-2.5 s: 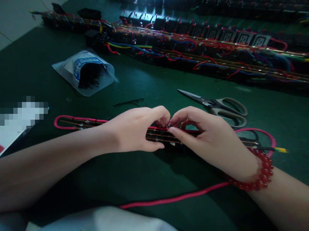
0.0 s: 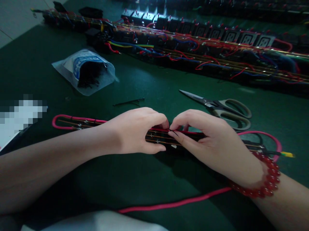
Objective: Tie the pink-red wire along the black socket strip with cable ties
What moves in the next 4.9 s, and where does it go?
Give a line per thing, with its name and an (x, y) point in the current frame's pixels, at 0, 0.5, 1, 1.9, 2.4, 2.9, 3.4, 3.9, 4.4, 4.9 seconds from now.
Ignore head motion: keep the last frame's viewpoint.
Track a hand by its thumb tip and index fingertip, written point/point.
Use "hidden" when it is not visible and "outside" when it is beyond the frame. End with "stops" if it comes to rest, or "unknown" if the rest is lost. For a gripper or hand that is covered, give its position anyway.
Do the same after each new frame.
black socket strip with copper rails: (163, 140) (163, 139) (163, 139) (163, 139) (163, 138) (164, 138) (163, 141) (157, 142) stops
black cable tie: (170, 129) (169, 128) (169, 127) (172, 126) (174, 124) (170, 127) (164, 128) (161, 127) (161, 121) (162, 122)
left hand: (161, 144)/(165, 131) (162, 144)/(164, 132) (162, 144)/(163, 131) (161, 144)/(166, 130) (161, 144)/(166, 130) (165, 138)/(163, 130) (158, 126)/(161, 128) (157, 126)/(158, 129) (161, 122)/(160, 124) (159, 120)/(161, 123)
right hand: (175, 130)/(171, 132) (173, 130)/(169, 133) (174, 127)/(171, 130) (178, 124)/(172, 128) (183, 120)/(179, 124) (174, 129)/(173, 129) (171, 145)/(172, 135) (166, 147)/(165, 135) stops

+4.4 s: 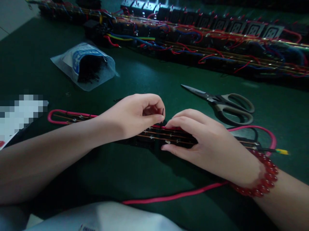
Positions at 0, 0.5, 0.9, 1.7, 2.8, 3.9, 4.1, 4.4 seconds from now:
left hand: (163, 116)/(162, 119) (161, 115)/(163, 118) (163, 118)/(163, 119) (161, 117)/(161, 120) (163, 117)/(163, 119) (163, 113)/(163, 113) stops

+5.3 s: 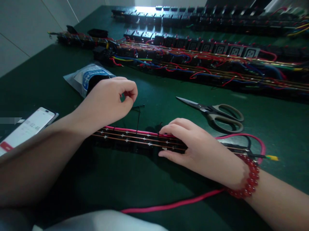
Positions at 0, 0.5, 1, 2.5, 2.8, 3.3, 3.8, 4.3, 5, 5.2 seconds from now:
pink-red wire: (152, 134) (152, 134) (152, 133) (152, 134) (152, 134) (152, 134) (152, 134) (143, 132) (147, 133) (147, 133)
black cable tie: (135, 107) (135, 107) (135, 107) (135, 108) (136, 109) (136, 109) (138, 96) (163, 128) (164, 128) (166, 130)
left hand: (130, 96)/(133, 103) (125, 98)/(127, 101) (127, 98)/(128, 102) (135, 107)/(135, 108) (136, 107)/(134, 109) (137, 110)/(137, 110) (138, 97)/(139, 95) (161, 131)/(165, 130) (161, 131)/(164, 125) (162, 132)/(164, 129)
right hand: (162, 151)/(159, 137) (162, 151)/(160, 136) (163, 150)/(160, 137) (163, 150)/(160, 137) (163, 150)/(160, 136) (162, 150)/(160, 137) (163, 150)/(159, 136) (162, 151)/(159, 136) (167, 134)/(165, 132) (168, 133)/(166, 134)

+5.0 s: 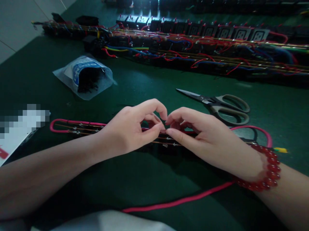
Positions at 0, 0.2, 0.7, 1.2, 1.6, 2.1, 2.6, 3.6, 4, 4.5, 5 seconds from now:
black socket strip with copper rails: (156, 141) (156, 141) (157, 140) (157, 139) (157, 138) (158, 139) (156, 140) (152, 138) (150, 137) stops
pink-red wire: (146, 130) (146, 130) (158, 131) (164, 132) (157, 131) (164, 132) (166, 131) (169, 129) (163, 129) (163, 130) (158, 130)
black cable tie: (164, 124) (167, 126) (174, 123) (179, 118) (184, 110) (183, 110) (191, 111) (192, 111) (191, 115) (171, 128) (167, 130)
left hand: (161, 127)/(164, 120) (162, 128)/(165, 125) (147, 124)/(166, 126) (164, 137)/(170, 129) (160, 130)/(167, 133) (162, 132)/(171, 134) (161, 142)/(170, 130) (161, 139)/(164, 128) (160, 139)/(167, 130) (161, 139)/(165, 130) (159, 140)/(161, 132)
right hand: (168, 130)/(166, 128) (169, 129)/(167, 130) (179, 119)/(176, 121) (181, 115)/(183, 116) (189, 102)/(189, 105) (174, 116)/(177, 118) (184, 115)/(184, 118) (187, 113)/(188, 118) (190, 117)/(189, 121) (175, 131)/(173, 137) (169, 140)/(169, 145)

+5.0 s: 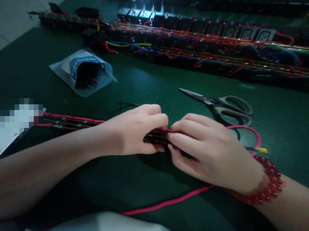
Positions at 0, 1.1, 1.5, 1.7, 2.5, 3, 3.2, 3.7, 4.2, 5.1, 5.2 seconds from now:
black socket strip with copper rails: (149, 138) (146, 134) stops
pink-red wire: (158, 130) (151, 129) stops
black cable tie: (168, 131) (169, 127) (171, 124) (170, 124) (171, 124) (170, 124) (170, 124) (170, 125) (170, 126) (168, 127) (169, 128)
left hand: (159, 141)/(162, 133) (160, 137)/(165, 127) (162, 136)/(170, 123) (163, 136)/(171, 124) (164, 135)/(173, 126) (165, 134)/(175, 122) (165, 134)/(175, 117) (164, 132)/(171, 126) (164, 134)/(170, 127) (162, 135)/(171, 122) (162, 136)/(172, 121)
right hand: (170, 141)/(170, 146) (171, 135)/(168, 138) (175, 125)/(173, 127) (173, 124)/(172, 127) (174, 125)/(174, 127) (174, 125)/(174, 126) (173, 125)/(173, 125) (174, 126)/(171, 129) (174, 127)/(171, 130) (172, 130)/(170, 128) (172, 130)/(169, 129)

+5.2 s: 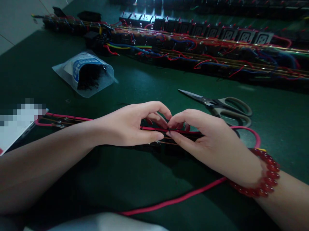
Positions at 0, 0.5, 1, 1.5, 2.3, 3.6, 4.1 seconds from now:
pink-red wire: (151, 128) (150, 128) (148, 127) (148, 128) (149, 128) (150, 129) (169, 125)
left hand: (162, 136)/(171, 121) (161, 131)/(170, 125) (159, 130)/(170, 123) (159, 131)/(172, 121) (158, 129)/(165, 130) (160, 129)/(164, 129) (169, 133)/(166, 135)

